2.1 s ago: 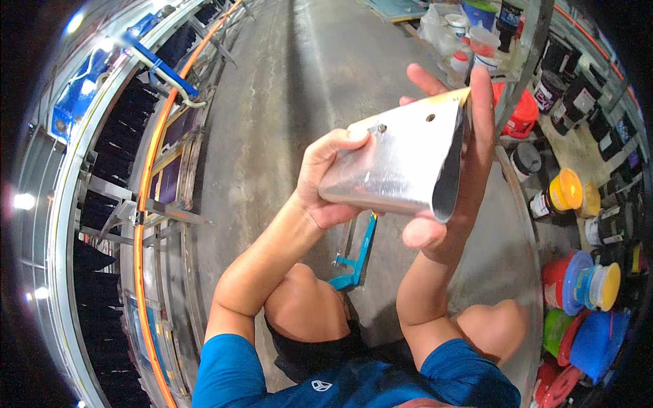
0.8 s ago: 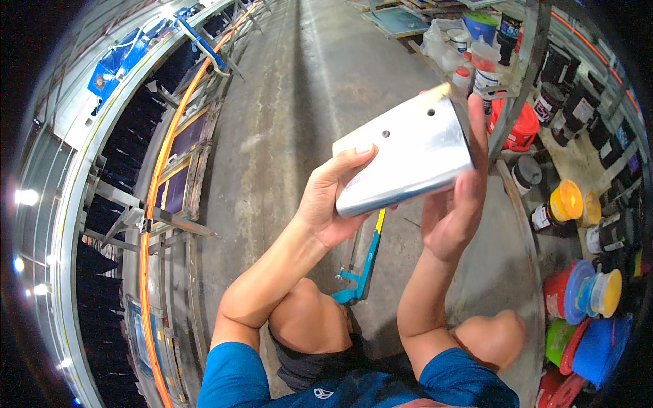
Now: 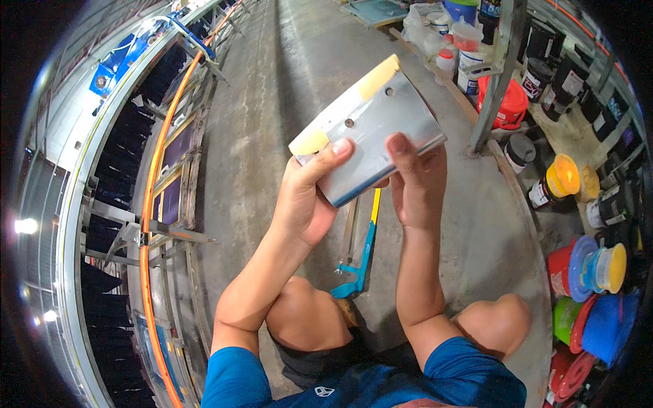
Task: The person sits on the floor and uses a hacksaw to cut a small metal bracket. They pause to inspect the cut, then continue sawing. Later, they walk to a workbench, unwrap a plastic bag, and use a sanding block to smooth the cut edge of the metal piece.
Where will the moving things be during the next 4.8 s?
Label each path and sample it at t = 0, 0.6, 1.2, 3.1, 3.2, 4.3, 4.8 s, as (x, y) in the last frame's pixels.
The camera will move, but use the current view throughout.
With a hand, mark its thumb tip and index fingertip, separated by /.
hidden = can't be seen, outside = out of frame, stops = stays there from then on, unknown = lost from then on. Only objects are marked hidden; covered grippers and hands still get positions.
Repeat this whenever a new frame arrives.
aluminum squeegee holder with yellow edge: (369, 133) (342, 115) (345, 113) (394, 215) (394, 214) (389, 205) (382, 210)
teal and yellow hacksaw: (365, 237) (365, 237) (365, 237) (377, 238) (378, 238) (393, 238) (376, 234)
left hand: (346, 142)/(355, 121) (298, 134)/(345, 130) (298, 125)/(343, 128) (357, 281)/(353, 295) (357, 283)/(353, 296) (364, 286)/(359, 296) (364, 280)/(355, 289)
right hand: (389, 132)/(403, 97) (308, 174)/(339, 119) (320, 159)/(351, 110) (392, 204)/(398, 209) (393, 204)/(399, 208) (386, 197)/(388, 197) (377, 199)/(394, 187)

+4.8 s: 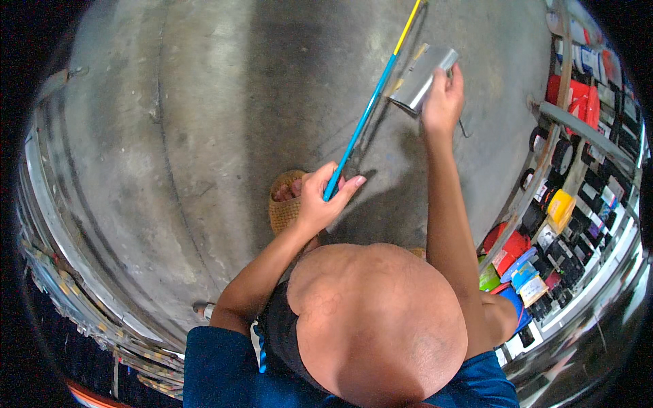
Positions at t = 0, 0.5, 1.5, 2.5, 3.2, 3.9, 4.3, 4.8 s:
aluminum squeegee holder with yellow edge: (421, 79) (416, 97) (446, 158) (441, 84) (426, 80) (421, 93) stops
teal and yellow hacksaw: (377, 94) (296, 34) (319, 55) (351, 73) (401, 109) (424, 92) (423, 99) (416, 102)
left hand: (357, 181)/(337, 189) (371, 120)/(330, 134) (383, 148)/(341, 149) (343, 175)/(330, 186) (364, 189)/(345, 200) (393, 164)/(370, 162) (383, 171)/(383, 128) (358, 172)/(370, 142)
right hand: (434, 66)/(453, 63) (465, 117)/(501, 96) (554, 128)/(553, 97) (431, 98)/(450, 88) (433, 83)/(420, 82) (432, 84)/(426, 72) (430, 89)/(426, 78) (432, 84)/(425, 72)

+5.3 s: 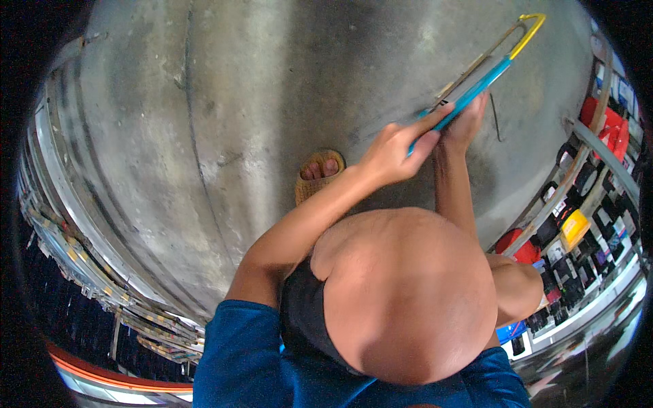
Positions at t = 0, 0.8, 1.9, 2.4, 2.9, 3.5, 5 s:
aluminum squeegee holder with yellow edge: (467, 86) (469, 91) (466, 88) (471, 85) (468, 86) (468, 84) (431, 82)
teal and yellow hacksaw: (480, 85) (460, 116) (464, 102) (486, 83) (453, 110) (457, 113) (468, 24)
left hand: (430, 137)/(445, 107) (393, 174)/(408, 141) (407, 158)/(422, 127) (432, 131)/(447, 102) (396, 162)/(412, 133) (402, 162)/(416, 131) (376, 112)/(373, 59)
right hand: (477, 87)/(469, 75) (483, 88)/(469, 73) (483, 86)/(465, 82) (484, 85)/(468, 77) (482, 82)/(474, 72) (486, 83)/(470, 67) (456, 88)/(457, 90)

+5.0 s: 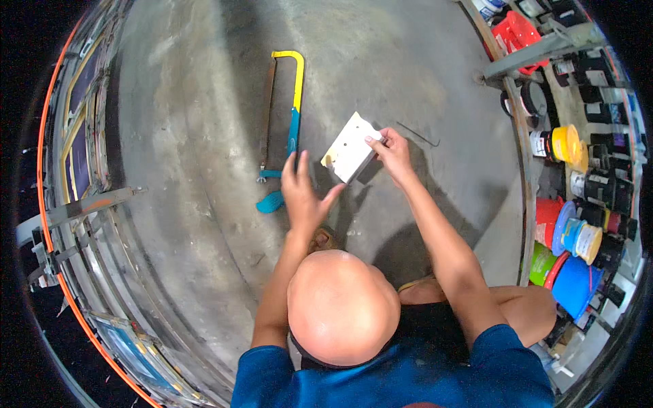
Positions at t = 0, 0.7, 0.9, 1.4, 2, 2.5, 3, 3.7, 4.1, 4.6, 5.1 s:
aluminum squeegee holder with yellow edge: (351, 148) (273, 185) (284, 188) (287, 180) (275, 191) (256, 194) (235, 182) (232, 200) (168, 250) (111, 314) outside
teal and yellow hacksaw: (286, 124) (286, 124) (286, 124) (286, 124) (286, 124) (286, 124) (280, 124) (338, 85) hidden hidden hidden
thin black hex key: (417, 135) (417, 135) (417, 135) (417, 135) (413, 130) (309, 149) hidden hidden hidden hidden hidden
left hand: (325, 190)/(297, 161) (270, 208)/(279, 182) (278, 214)/(290, 182) (277, 212)/(292, 175) (266, 212)/(271, 198) (271, 209)/(259, 194) (258, 208)/(229, 184) (242, 246)/(219, 241) (191, 260)/(178, 264) (125, 325)/(109, 283) outside
right hand: (367, 139)/(372, 140) (376, 133)/(377, 124) (347, 132)/(346, 123) (352, 168)/(338, 159) (413, 132)/(419, 126) (314, 154)/(321, 150) (277, 170)/(294, 168) (339, 146)/(350, 149) outside unknown

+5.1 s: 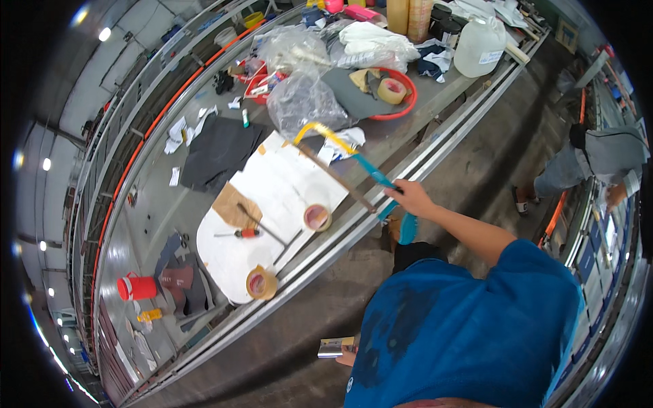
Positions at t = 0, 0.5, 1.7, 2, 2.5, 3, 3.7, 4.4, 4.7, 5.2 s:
aluminum squeegee holder with yellow edge: (337, 348) (327, 299) (369, 163) (434, 131) (506, 117) (498, 69) (473, 62) (495, 38) (495, 38) hidden
teal and yellow hacksaw: (359, 173) (305, 161) (305, 161) (305, 161) (305, 161) hidden hidden hidden hidden hidden
left hand: (341, 341)/(340, 350) (337, 298)/(324, 308) (376, 166)/(365, 163) (441, 127)/(435, 128) (510, 114)/(504, 117) (505, 68)/(500, 69) (486, 67)/(475, 66) (510, 50)/(507, 46) (506, 20)/(503, 17) (501, 13)/(500, 13)
right hand: (382, 193)/(391, 193) (335, 165)/(331, 162) (420, 177)/(416, 171) (491, 208)/(487, 207) (505, 223)/(502, 224) (532, 128)/(530, 129) (498, 29)/(498, 27) (513, 11)/(513, 7) (504, 13)/(501, 7) (510, 17)/(509, 16)

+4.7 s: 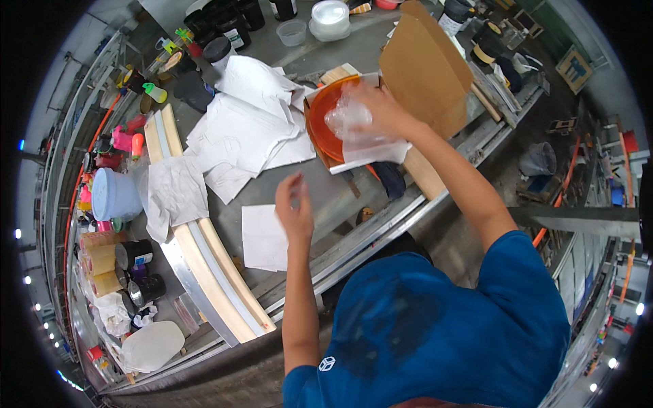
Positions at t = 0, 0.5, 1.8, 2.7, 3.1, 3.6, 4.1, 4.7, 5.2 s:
clear plastic bag: (352, 120) (362, 117) (362, 148) (375, 150) (375, 142) (385, 142) (382, 128) (391, 136) (377, 130)
left hand: (302, 185)/(299, 174) (344, 118)/(342, 116) (344, 179)/(339, 172) (370, 193)/(371, 182) (387, 158)/(380, 158) (409, 165)/(405, 162) (412, 164)/(405, 156) (422, 178)/(416, 171) (407, 163)/(402, 154)
right hand: (353, 119)/(351, 93) (388, 118)/(391, 111) (404, 154)/(395, 141) (421, 166)/(412, 157) (432, 170)/(421, 156) (426, 170)/(417, 166) (398, 123)/(391, 117) (408, 125)/(400, 125) (389, 124)/(383, 121)

